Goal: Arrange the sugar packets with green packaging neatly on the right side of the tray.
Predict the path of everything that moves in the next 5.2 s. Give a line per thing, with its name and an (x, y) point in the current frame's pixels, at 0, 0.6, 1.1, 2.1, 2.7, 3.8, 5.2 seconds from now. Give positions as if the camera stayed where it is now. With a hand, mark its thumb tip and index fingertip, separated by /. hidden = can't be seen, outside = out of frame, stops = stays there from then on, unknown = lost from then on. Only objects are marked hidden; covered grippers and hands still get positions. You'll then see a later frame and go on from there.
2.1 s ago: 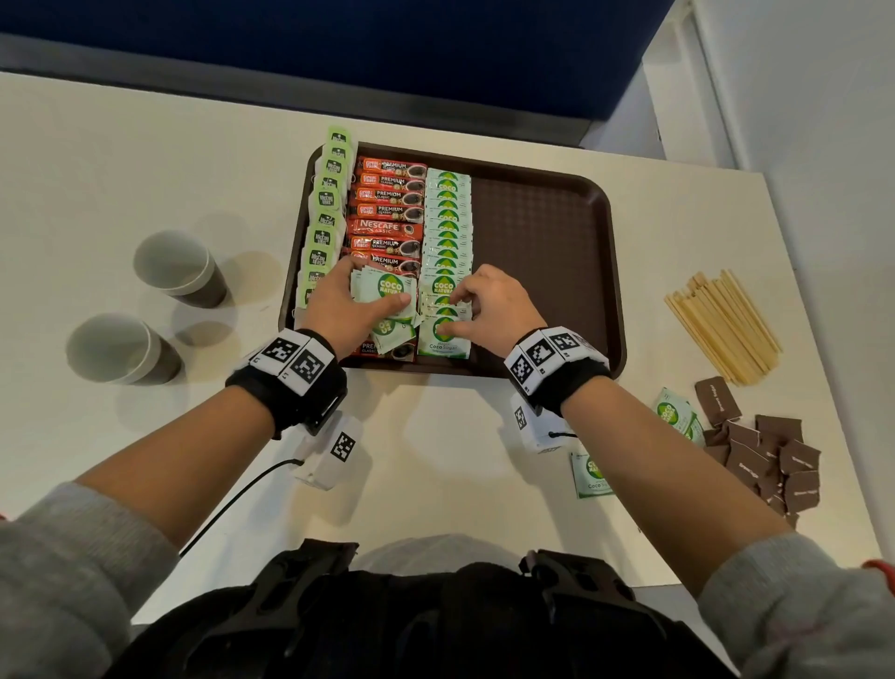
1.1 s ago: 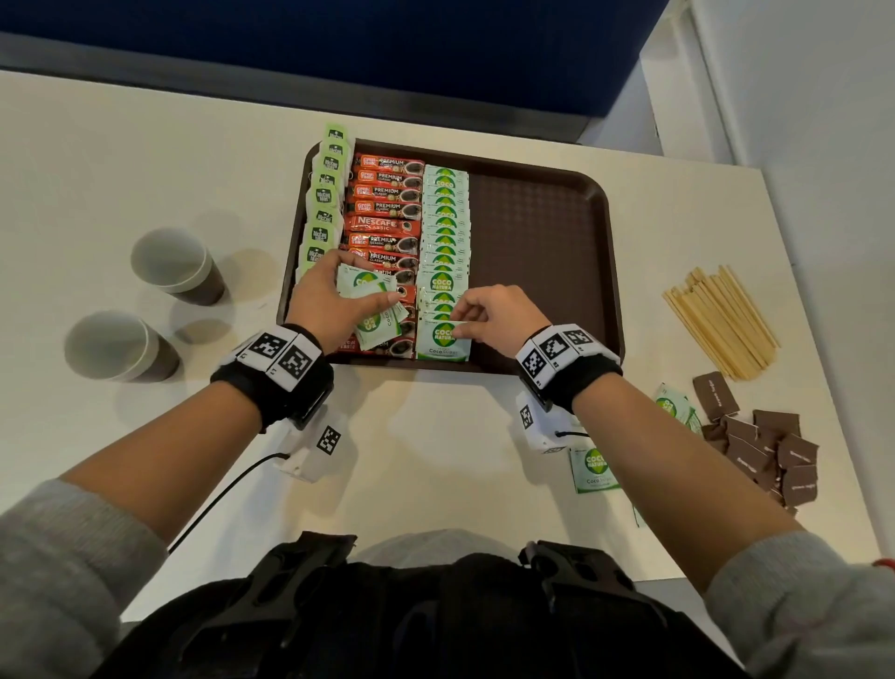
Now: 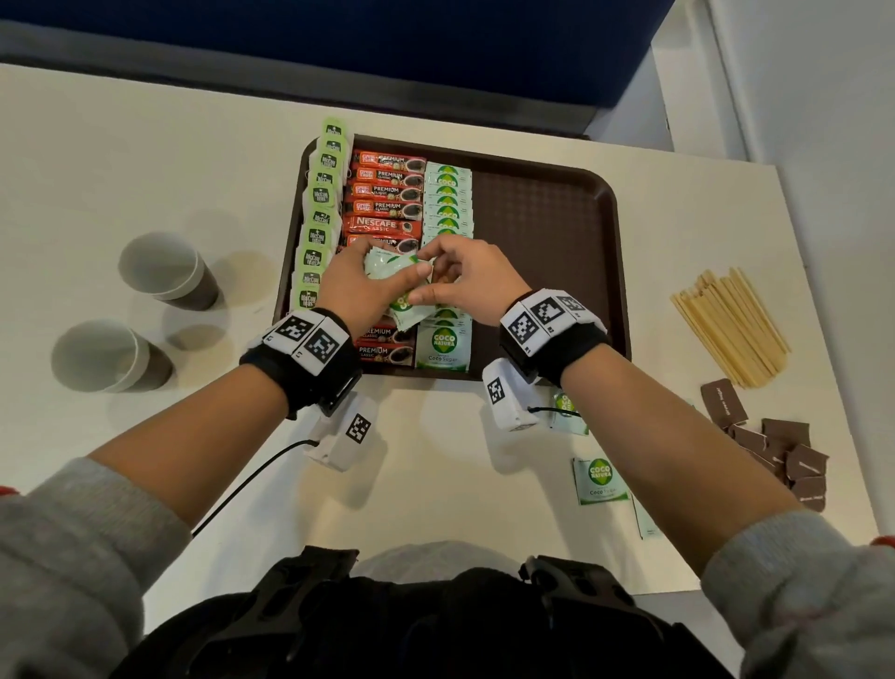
stack of green sugar packets: (400, 284) (411, 203) (411, 182) (395, 180) (395, 184) (407, 200) (400, 201)
green sugar packet: hidden hidden hidden hidden hidden (430, 169) (450, 177)
left hand: (431, 264)/(400, 254) (432, 197)/(416, 179) (432, 173)/(417, 165) (411, 171)/(396, 165) (411, 172)/(396, 166) (425, 169)/(413, 174) (411, 174)/(409, 169)
right hand: (406, 296)/(418, 264) (455, 177)/(465, 172) (443, 181)/(462, 167) (469, 160)/(468, 151) (462, 169)/(471, 157) (435, 164)/(431, 149) (468, 173)/(470, 164)

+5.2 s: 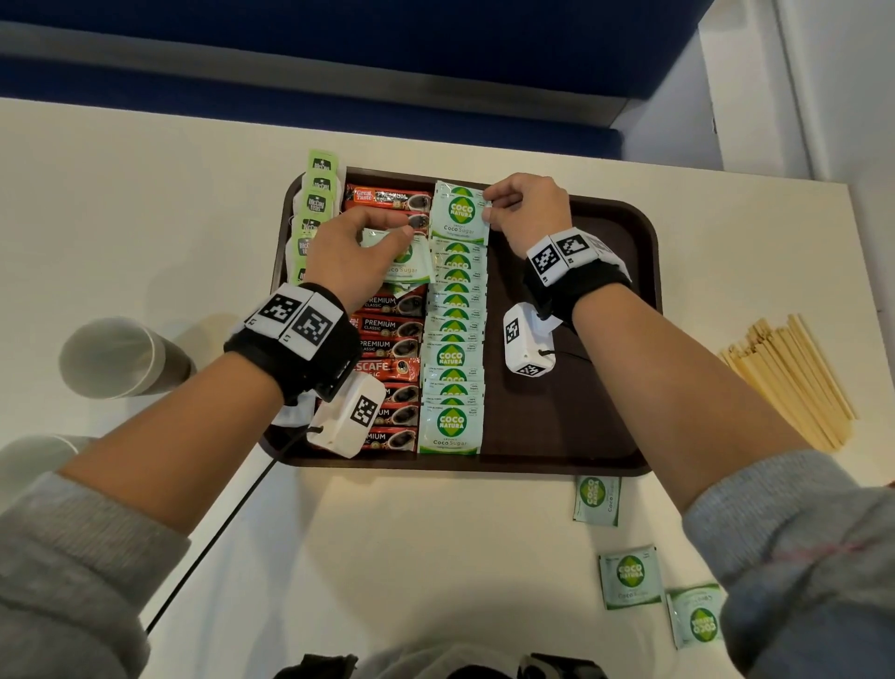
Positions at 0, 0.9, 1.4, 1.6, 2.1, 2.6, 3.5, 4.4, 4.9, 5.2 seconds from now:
stack of green sugar packets: (400, 258) (402, 259) (402, 260) (401, 262) (400, 263) (440, 271) (427, 260) (415, 285) (404, 275) (403, 277)
green sugar packet: hidden (458, 253) (469, 222) (464, 220) (459, 231) (459, 231) hidden hidden hidden hidden
green sugar packet: hidden hidden hidden hidden hidden hidden (421, 242) (449, 238) (465, 233) (461, 240)
left hand: (412, 225)/(410, 220) (416, 244)/(420, 220) (406, 245)/(412, 219) (404, 247)/(407, 221) (404, 250)/(408, 223) (440, 249)/(434, 206) (457, 252)/(421, 197) (435, 249)/(428, 248) (420, 240)/(418, 230) (421, 244)/(419, 233)
right hand: (481, 210)/(484, 198) (453, 267)/(460, 213) (485, 207)/(494, 195) (482, 214)/(483, 195) (478, 220)/(475, 204) (488, 218)/(496, 200) (435, 226)/(440, 224) (439, 237)/(448, 223) (474, 232)/(474, 210) (469, 243)/(475, 218)

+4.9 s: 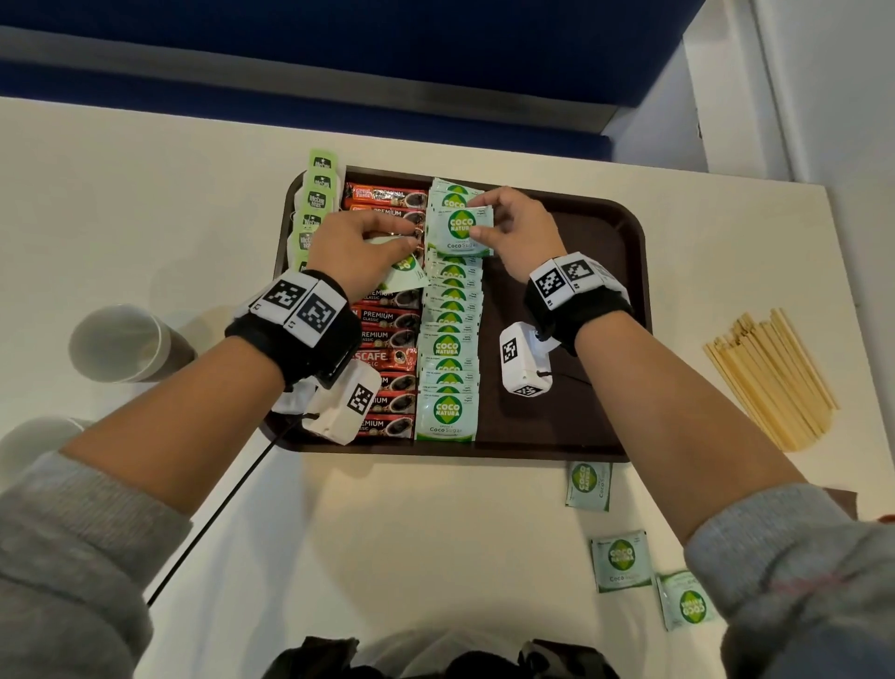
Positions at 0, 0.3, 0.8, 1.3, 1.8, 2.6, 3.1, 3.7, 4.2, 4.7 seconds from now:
stack of green sugar packets: (401, 267) (401, 269) (402, 269) (421, 247) (457, 231) (455, 252) stops
left hand: (417, 234)/(415, 225) (418, 238)/(416, 227) (419, 237)/(414, 227) (426, 252)/(399, 205) (423, 243)/(425, 225) (445, 271)/(448, 255) (434, 266)/(434, 249) (429, 293)/(425, 273) (487, 341)/(492, 319) (621, 556)/(605, 478)
right hand: (468, 228)/(469, 207) (464, 239)/(469, 215) (458, 241)/(473, 217) (423, 251)/(432, 236) (471, 237)/(463, 215) (471, 251)/(472, 226) (479, 248)/(485, 229) (476, 285)/(485, 257) (524, 341)/(524, 322) (672, 566)/(699, 461)

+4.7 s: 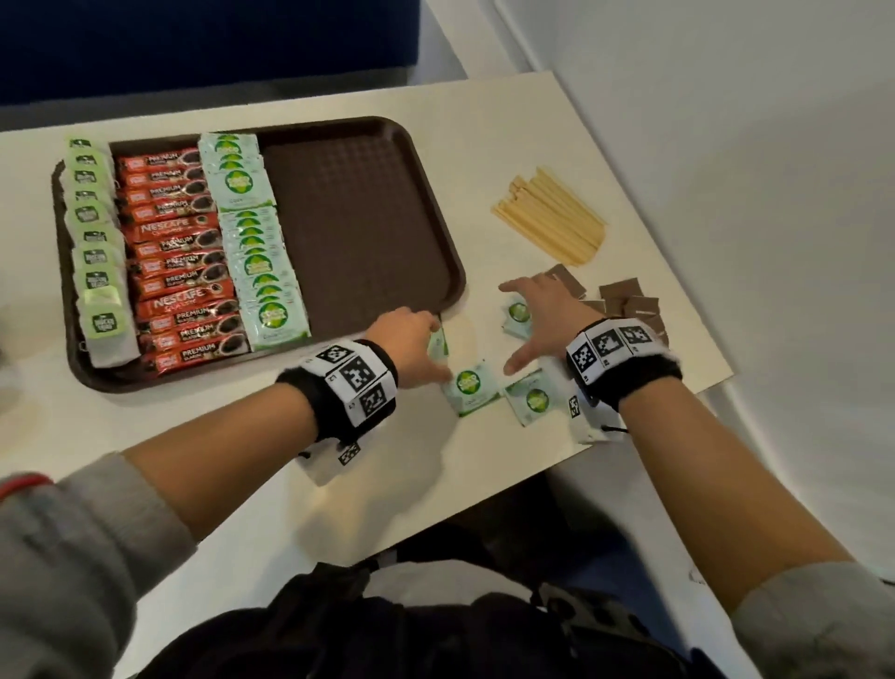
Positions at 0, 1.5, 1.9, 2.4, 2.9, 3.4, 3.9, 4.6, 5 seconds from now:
green sugar packet: (438, 342) (474, 320) (437, 297) (309, 251) (215, 265) (205, 253) (177, 230) (175, 235) (180, 237)
green sugar packet: (470, 386) (487, 347) (423, 324) (325, 291) (228, 302) (223, 284) (192, 253) (190, 259) (195, 261)
green sugar packet: (533, 398) (512, 349) (483, 305) hidden hidden hidden hidden hidden hidden
green sugar packet: (519, 316) hidden (517, 342) (371, 274) (245, 219) (227, 222) (251, 184) (245, 196) (242, 196)
left hand: (455, 372)/(434, 326) (487, 332)/(480, 297) (436, 294)/(446, 274) (317, 251)/(299, 234) (223, 262)/(208, 244) (207, 228)/(199, 226) (161, 203)/(156, 200) (164, 210)/(157, 206) (168, 211)/(163, 208)
right hand: (503, 369)/(504, 288) (521, 383)/(512, 335) (482, 343)/(486, 302) (342, 291)/(329, 236) (239, 202)/(220, 186) (226, 225)/(218, 191) (258, 178)/(257, 169) (254, 193)/(258, 176) (258, 192)/(256, 173)

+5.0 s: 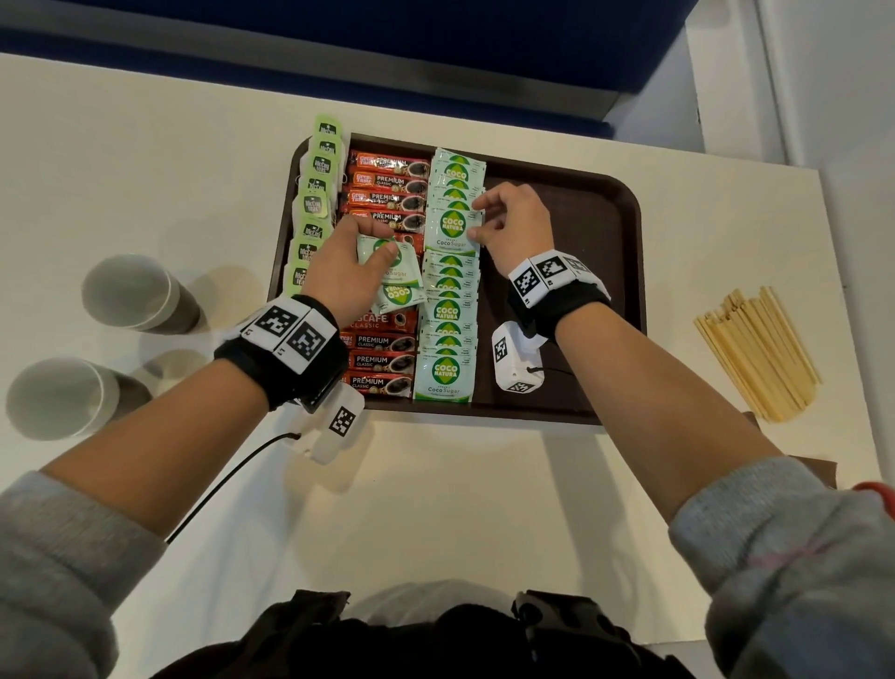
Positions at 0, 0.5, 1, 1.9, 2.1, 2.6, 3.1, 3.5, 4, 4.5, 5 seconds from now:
green sugar packet: (387, 259) (395, 255) (427, 231) (456, 239) (456, 240) (453, 239) (453, 239) hidden hidden hidden hidden
green sugar packet: (399, 295) (405, 291) (410, 291) (401, 291) (399, 290) (400, 292) (409, 284) (420, 281) (431, 245) (445, 251) (465, 238)
green sugar packet: hidden hidden hidden hidden hidden hidden hidden (381, 252) (395, 286) stops
left hand: (393, 238)/(387, 230) (401, 235)/(392, 227) (423, 254)/(393, 230) (411, 258)/(386, 231) (410, 257)/(385, 232) (410, 258)/(385, 233) (413, 265)/(395, 227) (433, 267)/(397, 225) (417, 249)/(407, 248) (429, 264)/(417, 254) (410, 259)/(404, 245)
right hand: (470, 229)/(476, 210) (458, 221)/(468, 206) (437, 247)/(438, 214) (474, 246)/(480, 224) (474, 246)/(481, 224) (475, 243)/(481, 221) (467, 234)/(474, 228) (430, 262)/(433, 258) (445, 255)/(448, 244) (444, 247)/(452, 233) (474, 239)/(486, 225)

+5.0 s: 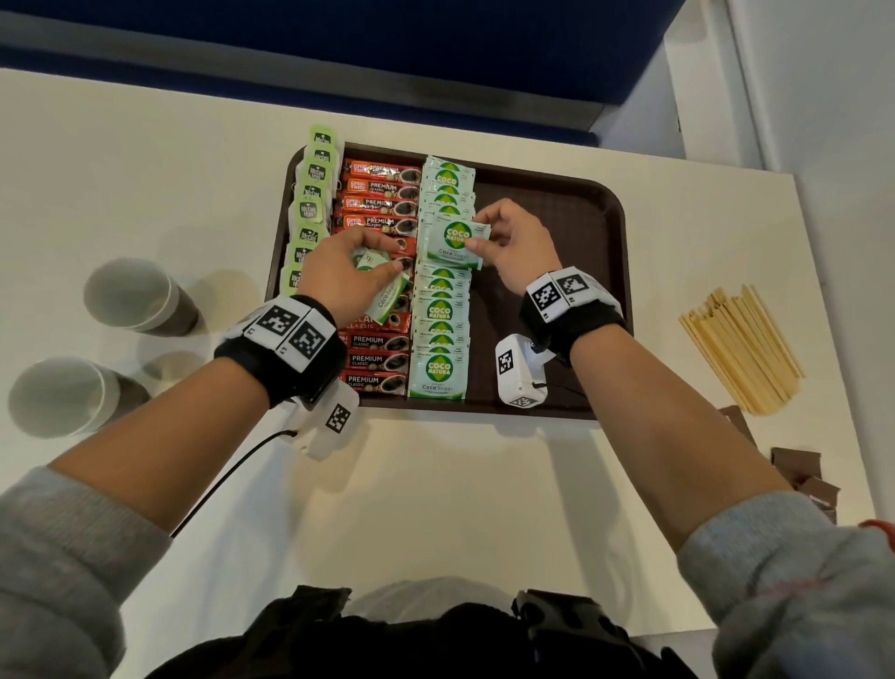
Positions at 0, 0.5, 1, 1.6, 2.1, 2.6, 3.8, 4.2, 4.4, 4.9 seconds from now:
green sugar packet: (387, 293) (385, 295) (387, 297) (397, 273) (428, 253) (445, 257) (447, 267) hidden hidden hidden
green sugar packet: hidden hidden hidden (376, 262) (379, 265) (367, 265) (400, 260) (424, 259) (443, 268) (447, 280)
left hand: (403, 260)/(397, 247) (398, 262)/(391, 249) (400, 268)/(396, 250) (426, 279)/(398, 235) (410, 257)/(392, 237) (392, 255)/(375, 235) (415, 279)/(383, 222) (425, 277)/(407, 241) (416, 268)/(409, 249) (417, 281)/(415, 262)
right hand: (465, 241)/(476, 227) (458, 255)/(464, 238) (459, 258)/(468, 236) (407, 266)/(412, 256) (442, 246)/(445, 232) (467, 249)/(468, 240) (436, 247)/(447, 236) (430, 261)/(442, 246) (457, 269)/(463, 251) (462, 282)/(461, 262)

